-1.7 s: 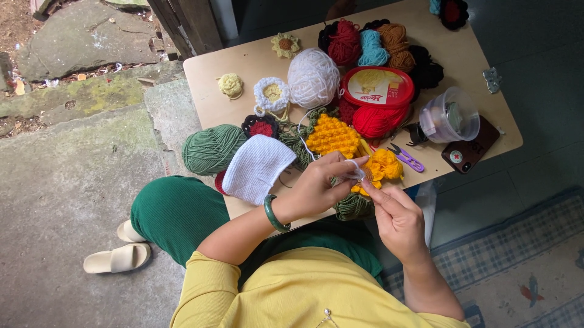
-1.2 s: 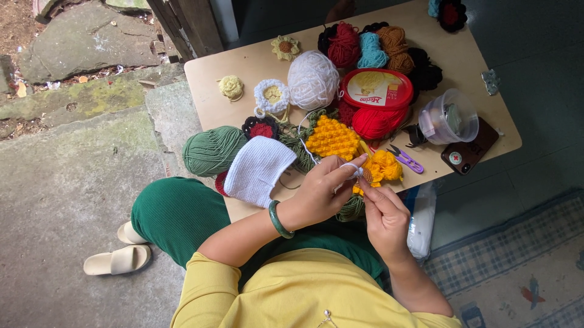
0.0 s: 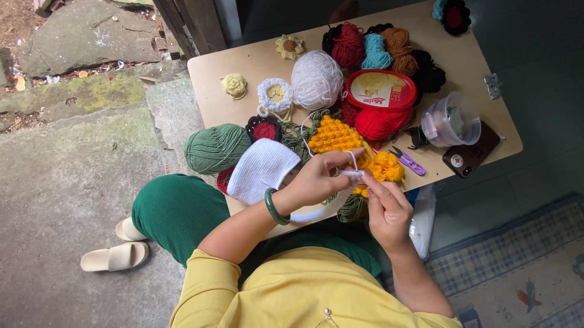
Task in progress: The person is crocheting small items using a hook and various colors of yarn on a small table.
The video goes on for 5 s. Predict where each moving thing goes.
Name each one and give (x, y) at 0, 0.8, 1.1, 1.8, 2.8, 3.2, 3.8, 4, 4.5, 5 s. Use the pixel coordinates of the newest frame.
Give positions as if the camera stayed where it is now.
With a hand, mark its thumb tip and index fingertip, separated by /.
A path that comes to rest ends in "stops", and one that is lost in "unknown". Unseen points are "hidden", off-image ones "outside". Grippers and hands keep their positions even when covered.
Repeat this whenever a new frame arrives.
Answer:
small white crochet piece: (352, 175) (366, 182) (350, 181) (348, 189) (356, 191) (354, 195) (354, 198) (355, 190) (354, 195) (351, 197)
yellow-handled crochet hook: (367, 184) (373, 192) (371, 190) (374, 199) (375, 195) (386, 199) stops
left hand: (360, 182)/(364, 162) (366, 190)/(374, 166) (358, 190)/(367, 171) (351, 192)/(368, 185) (359, 194)/(371, 181) (351, 197)/(368, 189) (350, 199)/(365, 193) (357, 193)/(368, 182) (351, 197)/(364, 191) (343, 200)/(361, 195)
right hand: (370, 189)/(364, 175) (377, 192)/(371, 171) (373, 193)/(372, 179) (380, 205)/(373, 199) (379, 203)/(368, 191) (388, 204)/(368, 195) (390, 208)/(366, 198) (393, 205)/(371, 191) (391, 210)/(365, 196) (397, 208)/(362, 196)

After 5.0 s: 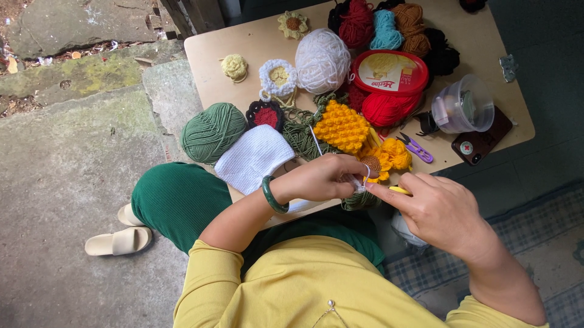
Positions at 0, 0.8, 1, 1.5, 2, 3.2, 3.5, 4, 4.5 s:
small white crochet piece: (357, 185) (357, 191) (357, 194) (363, 186) (366, 179) (369, 166) (366, 166) (360, 167) (362, 172)
yellow-handled crochet hook: (394, 189) (386, 190) (386, 190) (383, 184) (382, 180) (379, 178) (376, 178) (377, 176) (383, 188)
left hand: (349, 188)/(367, 183) (352, 193)/(363, 190) (354, 197)/(365, 194) (363, 190)/(375, 183) (366, 181)/(378, 170) (371, 171)/(380, 153) (371, 171)/(377, 151) (362, 171)/(372, 154) (369, 182)/(378, 168)
right hand: (404, 197)/(368, 185) (390, 196)/(367, 193) (393, 199)/(371, 196) (393, 192)/(376, 186) (382, 192)/(372, 179) (382, 186)/(379, 168) (380, 181)/(379, 169) (386, 185)/(374, 168) (386, 192)/(375, 173)

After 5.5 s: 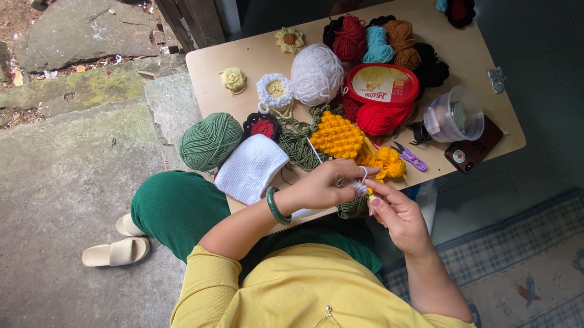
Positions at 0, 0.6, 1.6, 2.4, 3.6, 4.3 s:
small white crochet piece: (358, 187) (370, 182) (350, 182) (352, 181) stops
left hand: (361, 194)/(371, 176) (371, 185)/(377, 179) (354, 189)/(369, 185) (358, 190)/(374, 173) (353, 189)/(376, 175) (360, 193)/(373, 178)
right hand: (376, 200)/(366, 183) (382, 191)/(374, 175) (377, 202)/(369, 194) (380, 194)/(374, 179) (380, 199)/(372, 189) (380, 190)/(372, 170)

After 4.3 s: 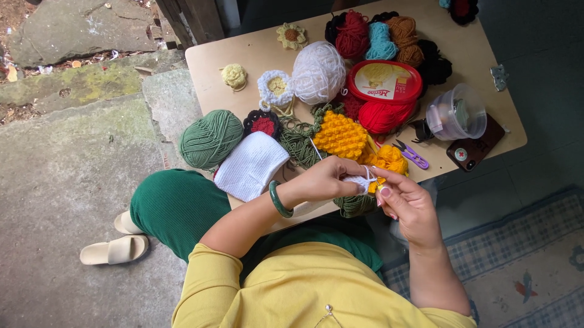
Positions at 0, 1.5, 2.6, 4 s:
small white crochet piece: (358, 183) (358, 176) (361, 178) (350, 171)
yellow-handled crochet hook: (381, 188) (372, 187) (381, 191) (370, 182)
left hand: (363, 191)/(376, 177) (359, 184)/(365, 173) (357, 180)/(370, 164) (360, 183)/(369, 157)
right hand: (384, 189)/(375, 169) (382, 196)/(369, 182) (386, 196)/(375, 179) (372, 185)/(376, 170)

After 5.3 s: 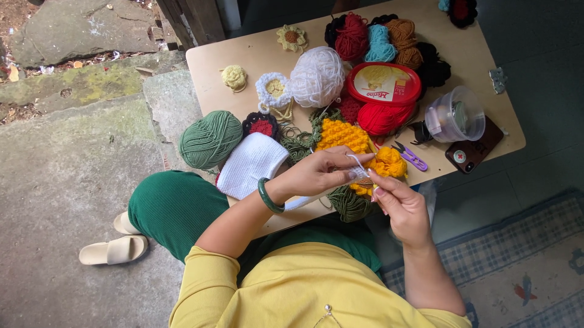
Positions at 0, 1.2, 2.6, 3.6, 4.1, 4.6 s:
yellow-handled crochet hook: (375, 188) (367, 177) stops
left hand: (354, 174)/(371, 157) (353, 171)/(370, 149) (355, 172)/(360, 151) (354, 178)/(361, 169) (358, 175)/(365, 160) (359, 173)/(365, 149)

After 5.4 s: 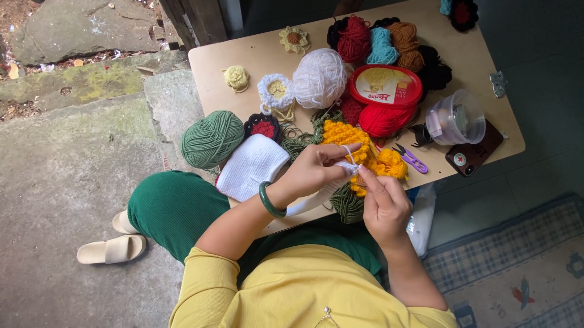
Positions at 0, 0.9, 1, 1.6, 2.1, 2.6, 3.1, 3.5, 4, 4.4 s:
small white crochet piece: (347, 169) (358, 177) (357, 177) (348, 172) (345, 172) (342, 178) (345, 180) (352, 183) (357, 186) (355, 191)
yellow-handled crochet hook: (362, 178) (369, 187) (368, 185) (370, 183) (367, 186) (366, 190) (367, 190) (371, 192) (377, 192) (377, 194)
left hand: (355, 174)/(362, 156) (359, 180)/(370, 165) (358, 176)/(371, 164) (357, 178)/(362, 163) (353, 177)/(361, 164) (346, 185)/(360, 178) (348, 185)/(360, 182) (359, 189)/(367, 178) (357, 192)/(362, 183) (354, 195)/(353, 189)
right hand: (371, 184)/(362, 170) (373, 190)/(364, 173) (372, 187)/(363, 174) (370, 186)/(372, 173) (371, 189)/(367, 179) (372, 198)/(364, 190) (374, 200)/(367, 191) (373, 196)/(364, 179) (385, 199)/(371, 185) (390, 204)/(368, 192)

